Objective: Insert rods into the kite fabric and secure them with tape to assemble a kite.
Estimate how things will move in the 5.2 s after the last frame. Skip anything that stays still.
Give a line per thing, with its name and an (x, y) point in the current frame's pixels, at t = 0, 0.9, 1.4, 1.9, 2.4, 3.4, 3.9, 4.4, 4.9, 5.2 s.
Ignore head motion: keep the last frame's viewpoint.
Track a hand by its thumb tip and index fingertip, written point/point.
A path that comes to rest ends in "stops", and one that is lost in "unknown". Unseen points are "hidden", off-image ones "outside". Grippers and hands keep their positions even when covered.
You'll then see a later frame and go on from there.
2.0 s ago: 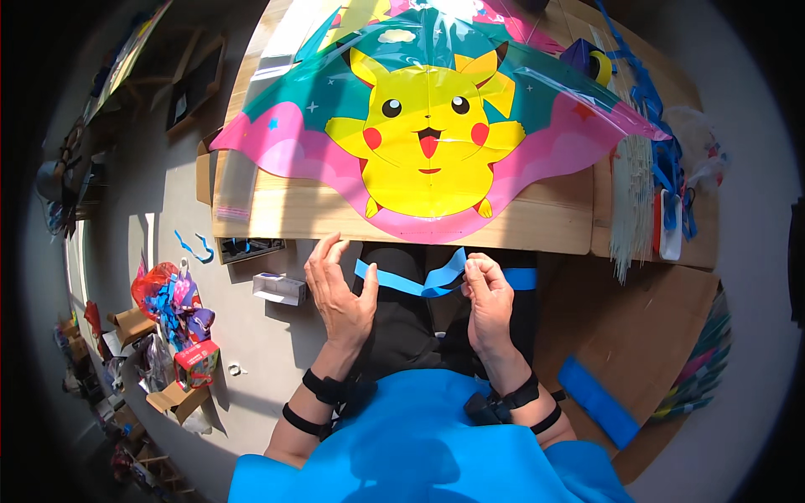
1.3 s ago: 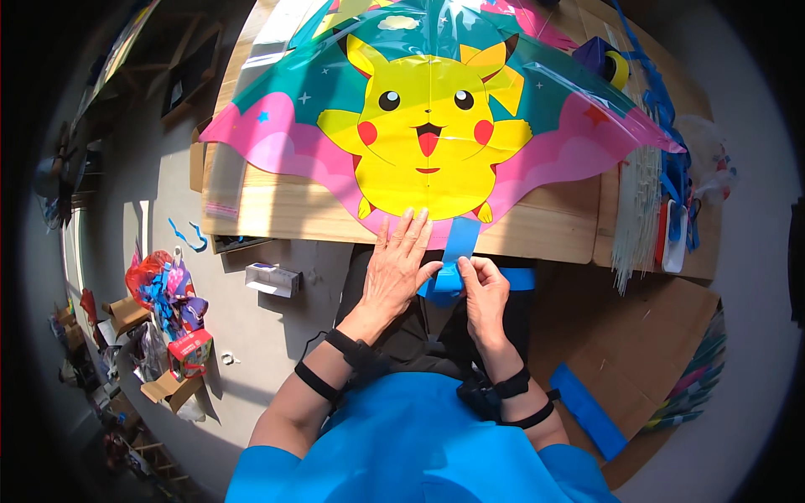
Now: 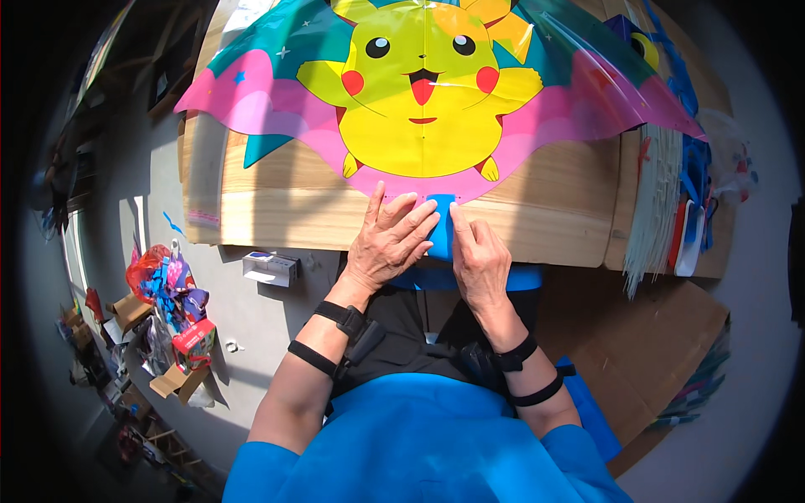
right hand: (456, 235)/(454, 207) (462, 232)/(454, 197) (459, 230)/(455, 196) (457, 223)/(453, 191) (456, 225)/(453, 195) (527, 215)/(526, 199) (658, 115)/(669, 111) (636, 111)/(633, 117) (626, 97)/(630, 108) (624, 94)/(630, 105)

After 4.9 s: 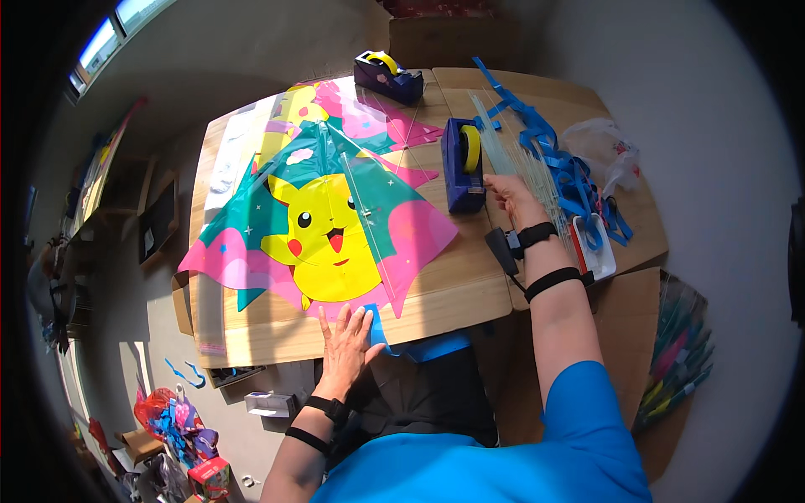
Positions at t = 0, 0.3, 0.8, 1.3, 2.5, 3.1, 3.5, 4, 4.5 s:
piece of clear tape: hidden (478, 178) (476, 208) (482, 196) (371, 303) (370, 304) (371, 303) (370, 302) hidden
right hand: (482, 178)/(488, 184) (479, 177)/(486, 182) (481, 204)/(483, 209) (480, 200)/(482, 205) (378, 299)/(373, 302) (378, 301)/(375, 302) (377, 300)/(375, 301) (377, 299)/(375, 302) (381, 281)/(381, 280)

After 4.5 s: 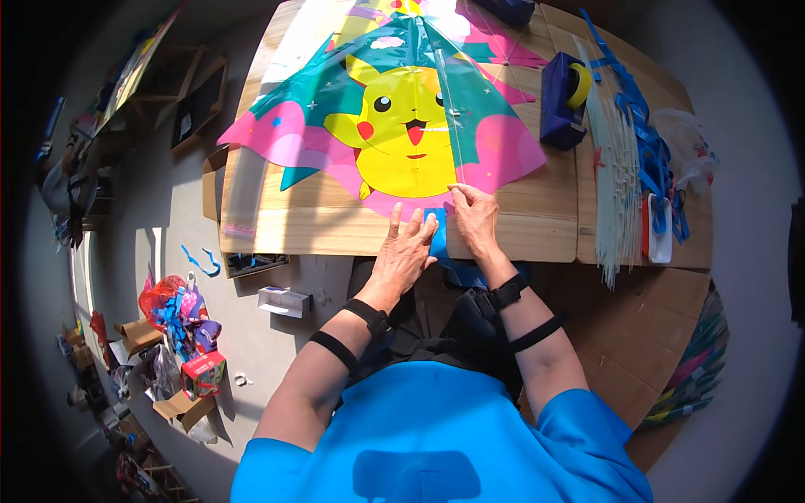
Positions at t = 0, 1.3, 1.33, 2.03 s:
left hand: (431, 258)/(432, 222) (431, 249)/(437, 210) (432, 244)/(438, 205) (481, 332)/(511, 321)
right hand: (454, 188)/(452, 187) (526, 299)/(531, 303) (530, 313)/(535, 315) (594, 385)/(595, 385)

